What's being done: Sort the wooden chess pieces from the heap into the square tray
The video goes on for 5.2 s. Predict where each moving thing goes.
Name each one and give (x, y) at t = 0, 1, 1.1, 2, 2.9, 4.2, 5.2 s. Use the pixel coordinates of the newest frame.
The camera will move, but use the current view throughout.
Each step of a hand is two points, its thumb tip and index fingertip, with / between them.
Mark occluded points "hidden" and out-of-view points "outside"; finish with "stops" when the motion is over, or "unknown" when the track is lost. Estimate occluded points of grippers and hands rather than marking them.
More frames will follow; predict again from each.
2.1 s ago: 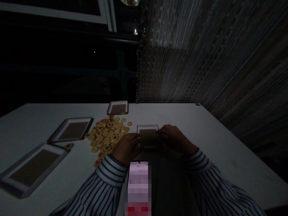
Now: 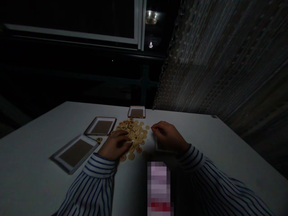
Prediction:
round wooden chess piece with dark character: hidden (131, 146) (131, 146) (133, 139) (153, 135) (167, 139) (169, 140)
left hand: (130, 144)/(131, 140) (130, 149)/(131, 143) (130, 149)/(131, 143) (133, 142)/(134, 136) (153, 138)/(152, 131) (165, 142)/(166, 136) (167, 144)/(168, 138)
right hand: (154, 130)/(151, 129) (138, 138)/(136, 138) (138, 138)/(136, 137) (145, 132)/(142, 131) (171, 130)/(167, 128) (174, 141)/(171, 139) (173, 143)/(171, 139)

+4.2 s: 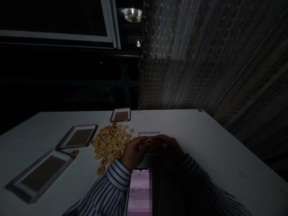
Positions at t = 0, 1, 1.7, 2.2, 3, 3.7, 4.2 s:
round wooden chess piece with dark character: (149, 141) (151, 142) (151, 143) (150, 143) (150, 142) (156, 141) (157, 144)
left hand: (147, 145)/(149, 138) (149, 147)/(151, 140) (151, 144)/(152, 142) (149, 143)/(151, 141) (150, 143)/(151, 142) (138, 141)/(140, 139) (139, 144)/(142, 142)
right hand: (155, 143)/(153, 140) (155, 145)/(152, 142) (156, 145)/(152, 142) (155, 146)/(152, 142) (152, 145)/(149, 145) (158, 146)/(154, 139) (158, 148)/(155, 144)

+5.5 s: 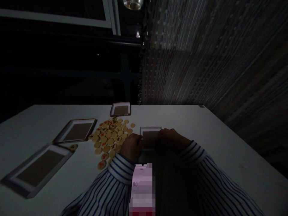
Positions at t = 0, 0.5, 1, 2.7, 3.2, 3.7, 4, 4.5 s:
right hand: (159, 145)/(159, 141) (157, 143)/(158, 142) (158, 145)/(159, 145) (158, 144)/(157, 145) (160, 144)/(158, 144) (164, 141)/(160, 140) (166, 139)/(162, 137) (166, 140)/(162, 139)

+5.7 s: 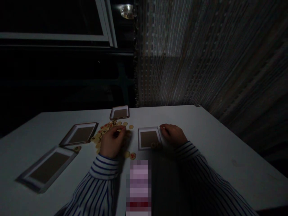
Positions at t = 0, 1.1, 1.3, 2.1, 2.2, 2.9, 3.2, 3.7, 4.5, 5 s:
round wooden chess piece with dark character: hidden (118, 139) (118, 139) (118, 139) (118, 139) (118, 139) (117, 140) (118, 141) (116, 138) (114, 135)
left hand: (125, 129)/(125, 128) (102, 133)/(104, 133) (103, 134)/(105, 133) (96, 133)/(98, 131) (96, 132)/(98, 131) (117, 143)/(118, 137) (118, 143)/(119, 137) (117, 143)/(119, 137) (116, 141)/(117, 136) (114, 137)/(114, 133)
right hand: (162, 129)/(160, 127) (157, 128)/(155, 127) (152, 127)/(151, 127) (122, 130)/(121, 129) (122, 131)/(121, 130) (124, 134)/(122, 132) (124, 135)/(121, 133) (123, 135)/(121, 134) (124, 135)/(121, 133) (124, 133)/(121, 131)

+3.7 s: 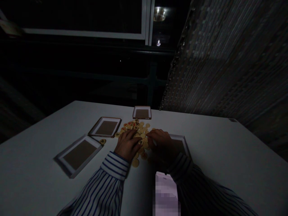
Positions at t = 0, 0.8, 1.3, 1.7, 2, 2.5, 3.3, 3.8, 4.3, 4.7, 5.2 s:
round wooden chess piece with dark character: (140, 142) (140, 140) (140, 136) (144, 138) (150, 139) (160, 140) (171, 143) (177, 145) stops
left hand: (140, 145)/(142, 139) (140, 142)/(141, 137) (140, 139)/(141, 134) (145, 140)/(144, 135) (151, 142)/(150, 136) (161, 143)/(161, 136) (172, 146)/(173, 141) (176, 147)/(176, 143) stops
right hand: (150, 138)/(147, 136) (150, 138)/(147, 136) (151, 136)/(148, 134) (158, 133)/(154, 130) (168, 135)/(163, 131) (181, 142)/(176, 138) (186, 145)/(181, 143) (185, 148)/(179, 144) (182, 149)/(177, 144) stops

